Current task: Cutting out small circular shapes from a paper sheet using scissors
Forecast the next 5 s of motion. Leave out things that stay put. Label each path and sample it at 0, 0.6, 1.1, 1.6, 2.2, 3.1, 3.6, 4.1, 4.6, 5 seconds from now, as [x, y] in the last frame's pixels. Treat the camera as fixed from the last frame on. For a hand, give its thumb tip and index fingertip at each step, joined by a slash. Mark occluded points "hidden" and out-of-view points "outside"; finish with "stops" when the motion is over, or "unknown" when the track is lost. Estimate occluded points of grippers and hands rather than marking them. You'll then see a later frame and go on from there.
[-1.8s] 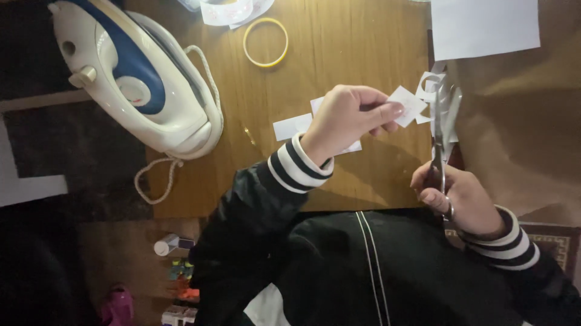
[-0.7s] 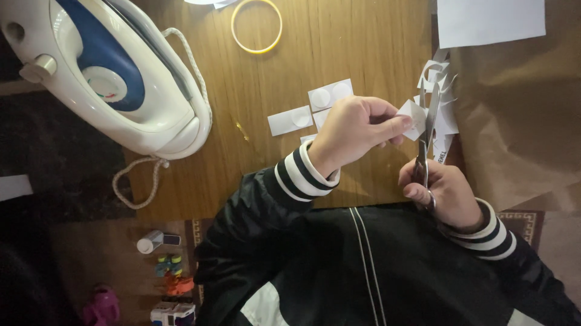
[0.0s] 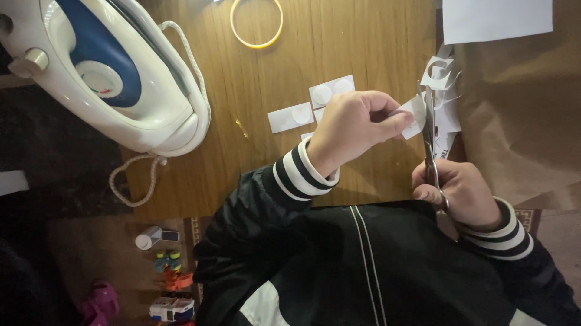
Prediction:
metal scissors: [429, 148] [430, 149] [427, 150] [439, 151] [436, 148] [455, 174] [453, 171] [443, 150] stops
small white paper piece with a circle shape: [413, 117] [408, 117] [403, 117] [418, 106] [420, 115] [421, 98] [422, 98] [425, 120] stops
left hand: [410, 117]/[401, 129] [407, 114]/[396, 121] [406, 110]/[392, 119] [412, 117]/[401, 132] [410, 126]/[401, 135] [406, 110]/[401, 121] [409, 111]/[404, 122] [414, 129]/[395, 140] stops
right hand: [412, 191]/[419, 189] [414, 193]/[423, 191] [412, 195]/[423, 195] [426, 200]/[427, 195] [418, 191]/[421, 189] [467, 226]/[448, 217] [460, 219]/[444, 210] [432, 197]/[432, 189] [430, 196]/[432, 188] [431, 195]/[435, 192]

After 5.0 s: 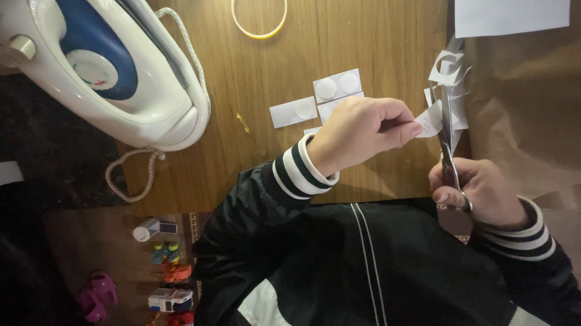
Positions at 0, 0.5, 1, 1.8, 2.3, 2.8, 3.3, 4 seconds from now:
small white paper piece with a circle shape: [429, 120] [427, 123] [424, 124] [417, 126] [414, 127] [423, 115] [421, 115] [421, 122]
left hand: [418, 127]/[402, 136] [416, 124]/[403, 131] [414, 123]/[405, 130] [412, 118]/[401, 127] [409, 118]/[402, 126] [421, 130]/[405, 125] [417, 123]/[405, 133] [416, 132]/[404, 140]
right hand: [434, 195]/[438, 191] [432, 196]/[445, 197] [432, 197]/[443, 196] [431, 200]/[451, 200] [431, 202]/[452, 202] [431, 197]/[447, 198] [433, 206]/[437, 199] [419, 193]/[428, 192]

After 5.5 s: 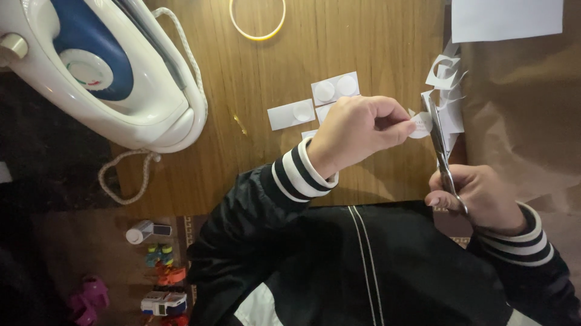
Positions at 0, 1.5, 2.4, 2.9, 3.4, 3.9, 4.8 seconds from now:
left hand: [413, 126]/[401, 134] [410, 121]/[404, 127] [414, 119]/[410, 125] [417, 123]/[409, 131] [416, 121]/[408, 129] [419, 123]/[411, 134] [419, 124]/[408, 129]
right hand: [424, 199]/[439, 199] [426, 204]/[447, 204] [417, 195]/[428, 194] [411, 191]/[423, 192] [412, 190]/[424, 191] [410, 188]/[419, 187] [412, 188]/[425, 190]

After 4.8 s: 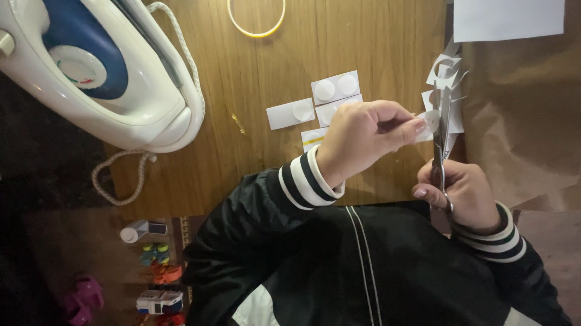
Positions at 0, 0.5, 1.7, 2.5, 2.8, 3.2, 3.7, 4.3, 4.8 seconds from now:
small white paper piece with a circle shape: [428, 123] [425, 125] [420, 125] [415, 125] [414, 125] stops
left hand: [423, 126]/[411, 130] [422, 124]/[412, 131] [419, 122]/[413, 122] [415, 119]/[408, 123] stops
right hand: [413, 189]/[425, 191] [415, 190]/[430, 194] [417, 194]/[436, 198] [417, 196]/[437, 199] [417, 195]/[438, 199] [418, 195]/[439, 200] [420, 195]/[447, 200] stops

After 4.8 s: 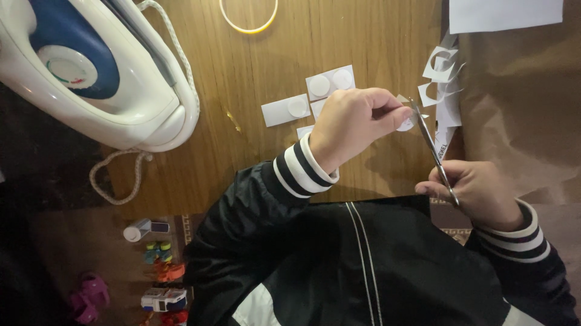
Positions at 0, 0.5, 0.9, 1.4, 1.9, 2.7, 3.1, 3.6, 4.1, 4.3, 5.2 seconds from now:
metal scissors: [433, 152] [478, 129] [485, 135] [452, 141] [434, 141] [433, 138] [431, 138] [429, 139] [429, 138] [429, 138] [433, 147]
small white paper piece with a circle shape: [405, 119] [407, 108] [402, 102] [323, 123] [270, 125] [272, 118] [275, 116] [278, 115] stops
left hand: [408, 112]/[399, 120] [408, 104]/[398, 108] [399, 94]/[399, 102] [319, 116]/[317, 121] [277, 129]/[272, 122] [273, 111]/[273, 114] [270, 107]/[273, 110] [273, 106]/[272, 107] [286, 125]/[271, 106] [282, 121]/[272, 107] [272, 104]/[269, 101]
right hand: [417, 187]/[442, 194] [444, 156]/[448, 170] [448, 170]/[450, 176] [425, 180]/[433, 182] [412, 176]/[420, 179] [408, 174]/[418, 177] [408, 173]/[416, 177] [407, 174]/[416, 178] [404, 178]/[414, 179] [404, 178]/[414, 178] [414, 189]/[420, 177]

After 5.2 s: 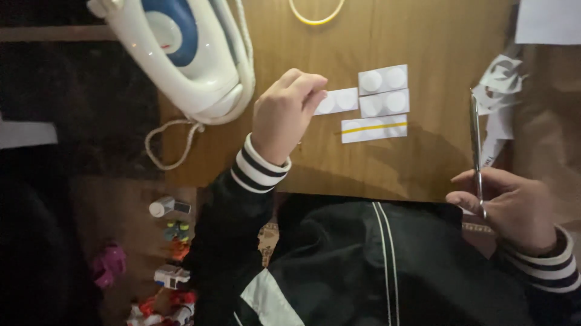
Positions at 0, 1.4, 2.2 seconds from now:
metal scissors: [477, 156] outside [432, 170]
left hand: [322, 91]/[320, 88] [333, 93]/[332, 93] [435, 147]/[407, 163]
right hand: [449, 196]/[458, 185] [567, 101]/outside [433, 191]/[450, 175]

